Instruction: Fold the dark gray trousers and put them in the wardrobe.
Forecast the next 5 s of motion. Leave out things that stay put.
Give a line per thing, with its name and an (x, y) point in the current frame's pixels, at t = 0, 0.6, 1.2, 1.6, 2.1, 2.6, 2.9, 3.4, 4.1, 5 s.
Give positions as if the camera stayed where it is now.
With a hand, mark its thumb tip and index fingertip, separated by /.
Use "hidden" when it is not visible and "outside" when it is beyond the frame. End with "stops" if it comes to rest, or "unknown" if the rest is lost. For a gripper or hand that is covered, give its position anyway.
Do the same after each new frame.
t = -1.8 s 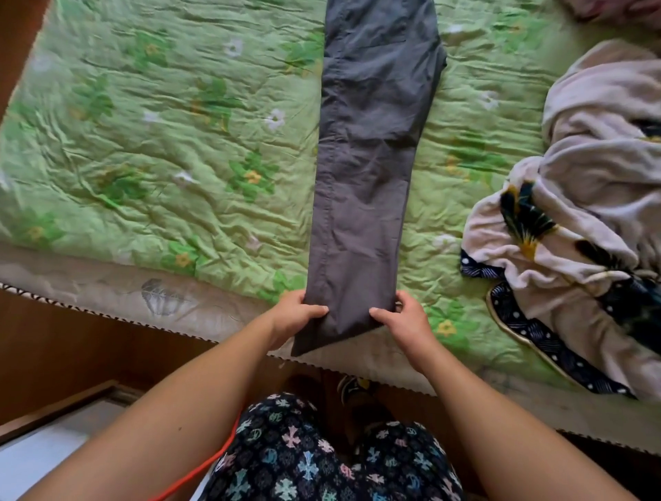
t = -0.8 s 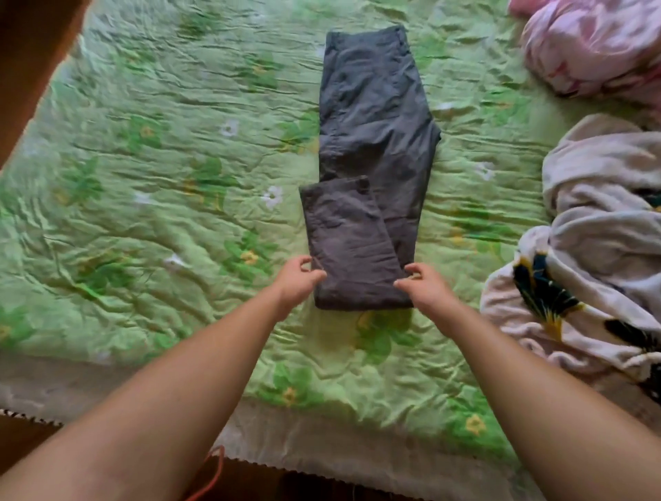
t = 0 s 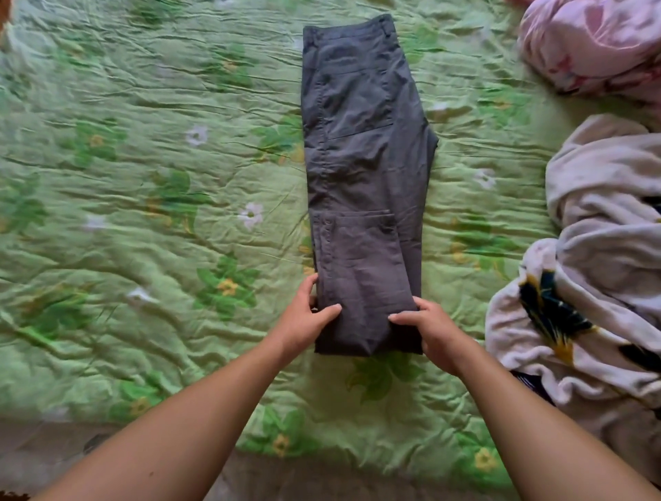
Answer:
dark gray trousers: (366, 191) (376, 215) (376, 208) (380, 209) (380, 226) (385, 222) (383, 215) (375, 213) (374, 235) (374, 230)
left hand: (340, 307)/(330, 279) (348, 320)/(344, 312) (343, 254)/(328, 247) (356, 266)/(329, 245) (364, 341)/(367, 345) (351, 345)/(343, 311) (350, 292)/(349, 284) (348, 358)/(348, 344) (338, 282)/(335, 273) (355, 213)/(349, 184)
right hand: (387, 323)/(383, 307) (396, 331)/(392, 322) (384, 268)/(384, 257) (404, 309)/(375, 290) (409, 328)/(397, 313) (408, 343)/(402, 339) (405, 290)/(395, 287) (397, 335)/(389, 325) (398, 282)/(396, 268) (373, 208)/(377, 179)

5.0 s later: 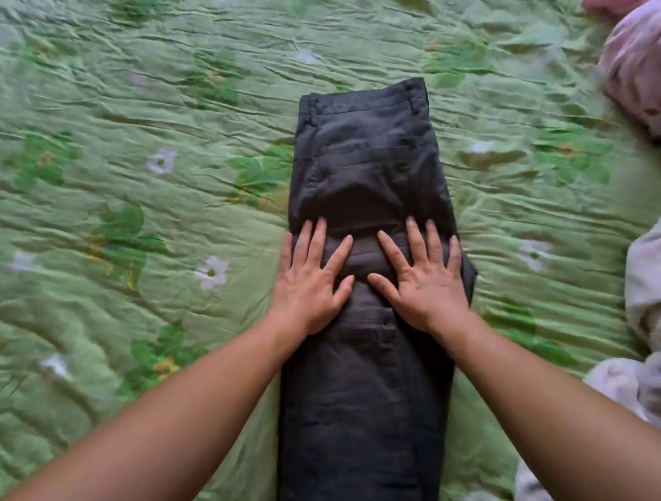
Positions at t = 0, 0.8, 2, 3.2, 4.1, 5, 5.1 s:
dark gray trousers: (372, 305) (374, 255) (369, 325) (371, 291) (357, 369) (358, 340) (360, 338)
left hand: (349, 279)/(346, 238) (358, 161)/(348, 118) (319, 337)/(308, 306) (313, 404)/(321, 392) (307, 351)/(302, 329) (354, 341)/(353, 292) (354, 340)/(353, 292)
right hand: (374, 275)/(384, 234) (366, 157)/(381, 117) (379, 341)/(391, 331) (402, 424)/(393, 407) (381, 354)/(379, 345) (462, 357)/(466, 340) (465, 352)/(468, 345)

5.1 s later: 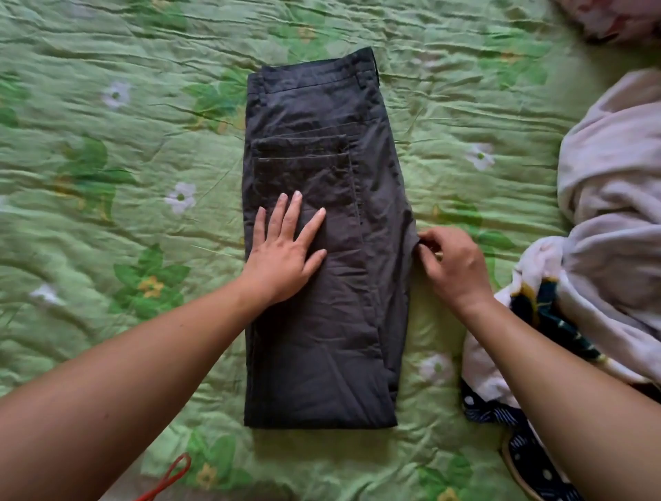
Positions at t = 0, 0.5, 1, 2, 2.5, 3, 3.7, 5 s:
dark gray trousers: (326, 244) (326, 243) (327, 242) (327, 250) (327, 251) (329, 236) (328, 232) (312, 194)
left hand: (322, 250)/(319, 207) (324, 249)/(319, 207) (324, 249)/(319, 207) (299, 206)/(282, 166) (282, 188)/(278, 189) (270, 135)/(244, 111) (268, 353)/(268, 360) (242, 246)/(243, 234)
right hand: (421, 248)/(423, 242) (422, 245)/(422, 237) (427, 246)/(412, 199) (368, 188)/(380, 171) (338, 182)/(342, 179) (334, 129)/(351, 119) (376, 347)/(385, 333) (365, 241)/(376, 241)

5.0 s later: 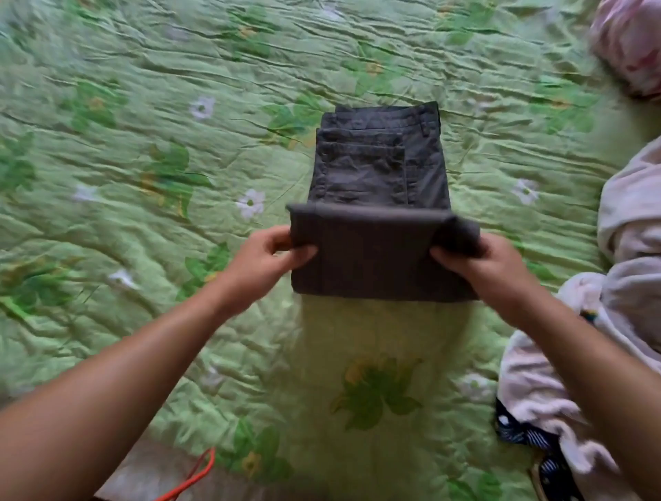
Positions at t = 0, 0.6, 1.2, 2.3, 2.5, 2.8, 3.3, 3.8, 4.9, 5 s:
dark gray trousers: (380, 212) (383, 200) (371, 300) (369, 264) (369, 264) (369, 264) (369, 264) (374, 270) (371, 240) (371, 240)
left hand: (315, 251)/(317, 241) (325, 234)/(329, 216) (313, 339)/(322, 318) (345, 258)/(335, 216) (344, 306)/(337, 257) (340, 305)/(335, 259) (340, 242)/(336, 202) (322, 214)/(324, 209) (359, 233)/(355, 194) (359, 233)/(355, 195)
right hand: (427, 257)/(435, 258) (427, 228)/(416, 223) (407, 354)/(402, 347) (371, 237)/(387, 198) (376, 301)/(387, 255) (378, 298)/(387, 256) (388, 246)/(404, 214) (415, 216)/(409, 199) (368, 236)/(381, 197) (367, 234)/(379, 197)

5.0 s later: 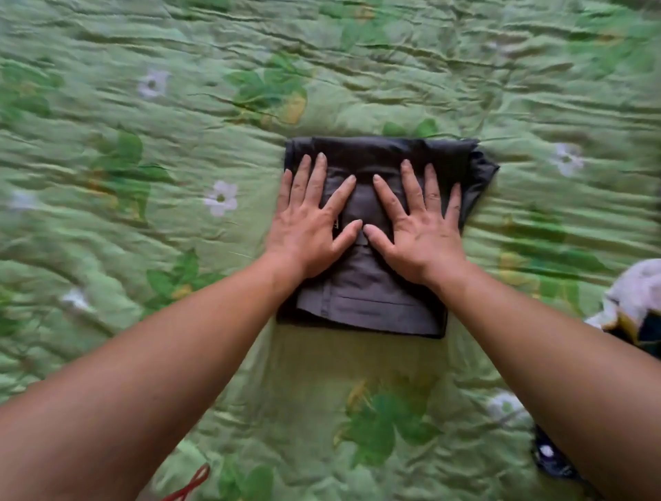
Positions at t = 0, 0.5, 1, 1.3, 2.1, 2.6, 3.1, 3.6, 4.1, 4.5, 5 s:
left hand: (357, 225)/(349, 178) (341, 208)/(331, 167) (328, 236)/(318, 205) (323, 254)/(329, 205) unknown
right hand: (366, 226)/(379, 178) (385, 208)/(404, 167) (428, 234)/(444, 206) (431, 262)/(425, 222) unknown

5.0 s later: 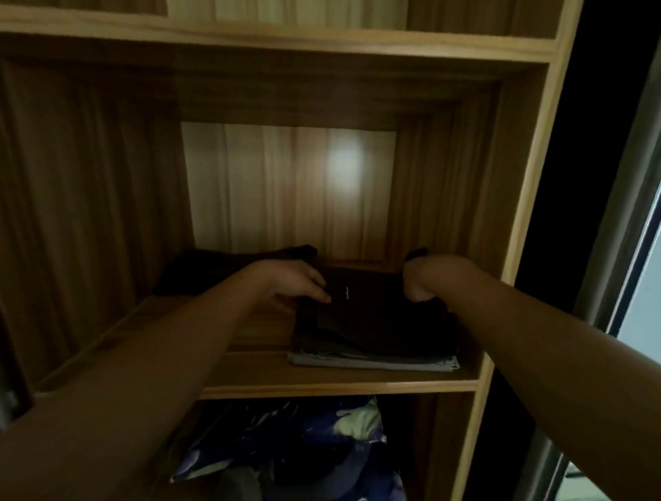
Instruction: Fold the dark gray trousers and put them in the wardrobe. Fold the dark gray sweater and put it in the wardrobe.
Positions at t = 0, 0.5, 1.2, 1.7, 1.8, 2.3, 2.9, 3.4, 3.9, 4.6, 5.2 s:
left hand: (331, 297)/(328, 285) (347, 290)/(336, 279) (349, 306)/(327, 286) (329, 302)/(318, 292) (325, 305)/(316, 300) (419, 437)/(403, 418) outside outside outside unknown
right hand: (415, 288)/(415, 283) (364, 291)/(385, 277) (352, 310)/(370, 296) (377, 317)/(390, 316) (380, 323)/(398, 327) outside unknown

